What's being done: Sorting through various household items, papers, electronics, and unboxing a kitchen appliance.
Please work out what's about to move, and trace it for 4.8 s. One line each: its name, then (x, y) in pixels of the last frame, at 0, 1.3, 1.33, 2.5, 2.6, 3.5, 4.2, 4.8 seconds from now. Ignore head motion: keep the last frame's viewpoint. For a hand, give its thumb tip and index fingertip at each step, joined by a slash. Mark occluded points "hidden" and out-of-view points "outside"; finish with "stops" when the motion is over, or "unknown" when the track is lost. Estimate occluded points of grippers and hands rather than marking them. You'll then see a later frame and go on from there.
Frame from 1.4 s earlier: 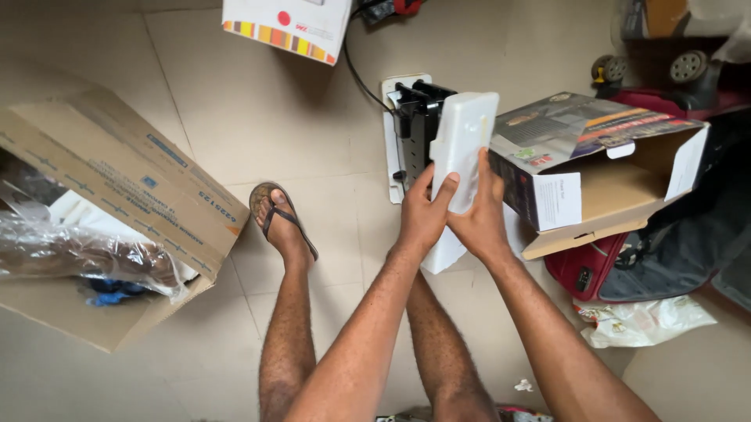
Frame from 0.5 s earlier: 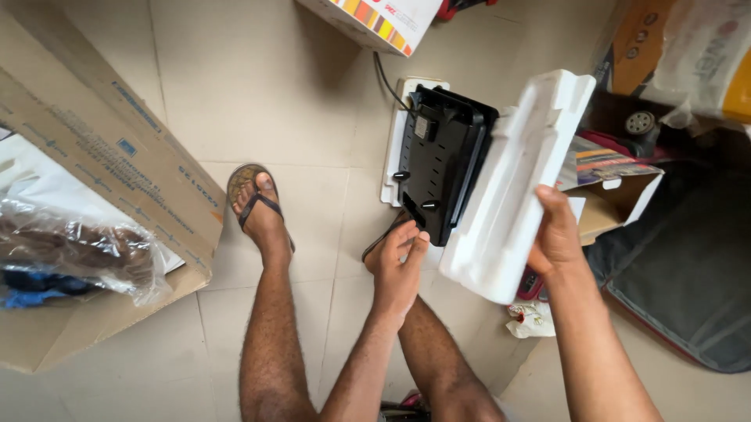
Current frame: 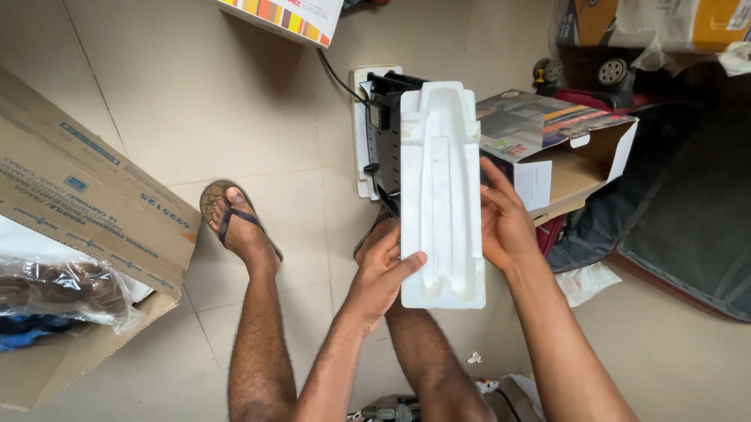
white foam end cap: (441, 195) (432, 151) (433, 151) (421, 142) (419, 143) (426, 146) (434, 139) (543, 249)
white foam end cap with yellow stain: (363, 131) (363, 131) (363, 131) (363, 131) (363, 131) (363, 131) (352, 133) (312, 211)
black electric grill with cord: (388, 135) (388, 135) (388, 135) (388, 135) (388, 135) (388, 135) (389, 124) (481, 231)
left hand: (423, 255)/(411, 220) (425, 197)/(398, 161) (421, 197)/(398, 162) (419, 223)/(389, 189) (418, 216)/(387, 191) (360, 145)/(347, 154) (349, 115)/(350, 139) (311, 178)/(325, 168)
right hand: (487, 189)/(477, 161) (423, 169)/(461, 141) (422, 168)/(463, 141) (418, 189)/(470, 141) (399, 170)/(465, 110) (390, 133)/(465, 71) (407, 166)/(467, 101) (571, 261)/(533, 180)

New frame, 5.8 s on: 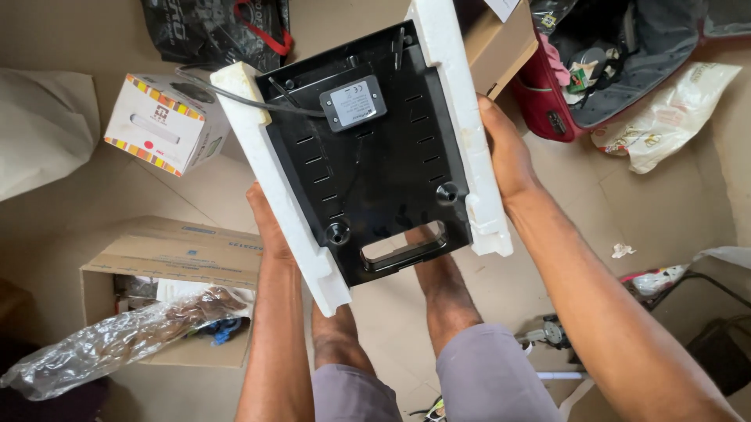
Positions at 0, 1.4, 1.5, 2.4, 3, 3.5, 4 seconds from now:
white foam end cap: (464, 123) (447, 164) (448, 158) (476, 185) (477, 203) (552, 283) (707, 286)
white foam end cap with yellow stain: (279, 193) (367, 147) (389, 137) hidden hidden outside outside
black electric grill with cord: (366, 158) (428, 151) (445, 141) (425, 179) (450, 194) (683, 288) outside
left hand: (257, 175)/(284, 170) (362, 127)/(312, 105) (378, 126)/(328, 92) unknown
right hand: (488, 99)/(455, 97) (451, 154)/(428, 166) (445, 146)/(429, 152) (461, 194)/(461, 182) (471, 247)/(446, 217) (583, 281)/(542, 259) (652, 333)/(628, 316)

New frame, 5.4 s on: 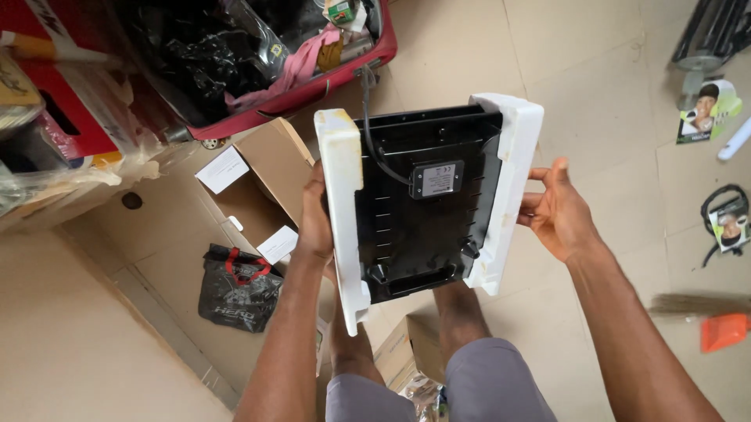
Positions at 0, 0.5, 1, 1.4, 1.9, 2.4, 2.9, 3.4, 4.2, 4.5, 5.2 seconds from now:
white foam end cap: (509, 188) (501, 244) (451, 291) (410, 293) (394, 294) (393, 289) (386, 288) (399, 289) (349, 260) (333, 253) (324, 287)
white foam end cap with yellow stain: (344, 211) (274, 222) (305, 148) (308, 150) (302, 133) (294, 138) (295, 114) (310, 75) (263, 65) (277, 69) (282, 83)
black electric grill with cord: (422, 205) (387, 234) (376, 219) (364, 220) (353, 210) (349, 207) (345, 192) (352, 180) (315, 157) (312, 152) (306, 189)
open printed appliance box: (258, 190) (258, 190) (258, 190) (292, 201) (281, 206) (287, 220) (261, 219) (244, 226) stops
left hand: (319, 178)/(340, 153) (249, 177)/(271, 164) (273, 124)/(287, 146) (294, 157)/(297, 141) (284, 146)/(276, 142) (289, 146)/(266, 124) (283, 133)/(281, 90) (266, 107)/(243, 79) (228, 78)/(246, 111) (261, 114)/(255, 88) (272, 158)/(256, 135)
right hand: (570, 158)/(519, 173) (499, 243)/(476, 220) (448, 316)/(447, 285) (395, 323)/(401, 281) (374, 327)/(381, 286) (367, 324)/(381, 274) (357, 321)/(368, 284) (377, 310)/(386, 287) (323, 287)/(332, 251) (318, 283)/(327, 243) (342, 306)/(369, 228)

